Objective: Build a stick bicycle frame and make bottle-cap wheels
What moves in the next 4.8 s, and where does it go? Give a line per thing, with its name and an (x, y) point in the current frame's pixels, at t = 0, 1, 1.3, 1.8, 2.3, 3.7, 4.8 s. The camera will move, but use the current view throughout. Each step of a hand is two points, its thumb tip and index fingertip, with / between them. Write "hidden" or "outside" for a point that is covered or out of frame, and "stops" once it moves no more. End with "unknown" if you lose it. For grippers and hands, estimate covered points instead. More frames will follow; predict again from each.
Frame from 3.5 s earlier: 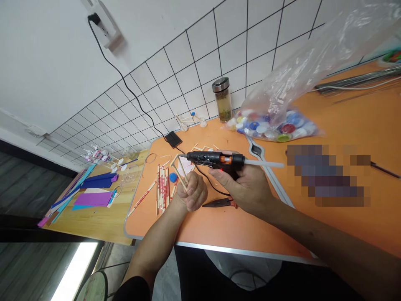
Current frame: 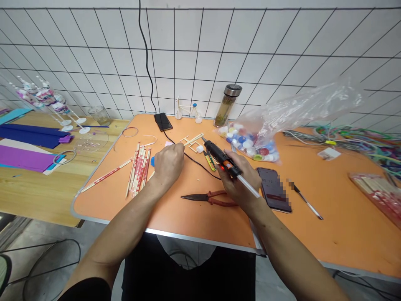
black hot glue gun: (222, 159) (237, 149) (230, 153) (226, 156) (226, 159) stops
tapered wooden stick frame: (194, 140) (186, 135) (187, 137) (182, 134) (187, 137) (213, 164) (211, 152)
left hand: (179, 148)/(179, 153) (187, 147)/(188, 151) (187, 148)/(188, 151) (184, 146)/(186, 148) (190, 148)/(189, 151) (203, 174)/(201, 177) (196, 157)/(197, 153)
right hand: (216, 165)/(220, 152) (232, 146)/(235, 149) (228, 153)/(228, 151) (228, 159)/(228, 155) (231, 169)/(236, 165) (221, 157)/(216, 156) (219, 154)/(220, 155)

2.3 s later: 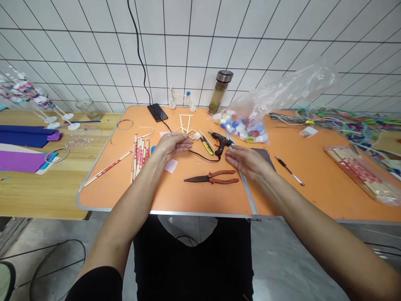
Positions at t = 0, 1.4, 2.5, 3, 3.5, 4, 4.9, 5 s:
tapered wooden stick frame: (185, 124) (213, 146) (209, 136) (205, 139) (203, 139) (203, 140) (218, 125) (218, 125)
left hand: (188, 135)/(188, 138) (204, 156)/(202, 160) (195, 142)/(196, 138) (204, 141)/(197, 137) (201, 138)/(193, 139) (200, 138)/(193, 139) (183, 131)/(181, 132) (188, 134)/(185, 134)
right hand: (227, 152)/(232, 147) (219, 138)/(215, 139) (216, 138)/(218, 138) (212, 141)/(214, 143) (210, 144)/(211, 141) (208, 143)/(211, 143) (225, 131)/(226, 132) (226, 132)/(227, 131)

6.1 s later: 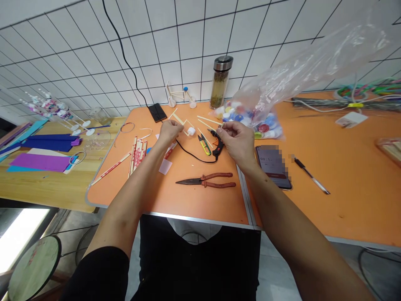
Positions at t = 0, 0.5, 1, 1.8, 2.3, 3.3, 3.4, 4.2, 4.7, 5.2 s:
tapered wooden stick frame: (209, 124) (196, 134) (189, 143) stops
stick fork with handlebar and white cap wheel: (182, 124) (171, 134) (169, 139) (177, 149) (174, 147) (169, 143) (168, 143) (168, 144) (171, 145) (171, 145)
left hand: (183, 129)/(180, 130) (176, 140)/(173, 142) (173, 146)/(171, 147) (177, 148)/(172, 144) unknown
right hand: (218, 131)/(218, 129) (206, 140)/(207, 141) (199, 148)/(199, 148) stops

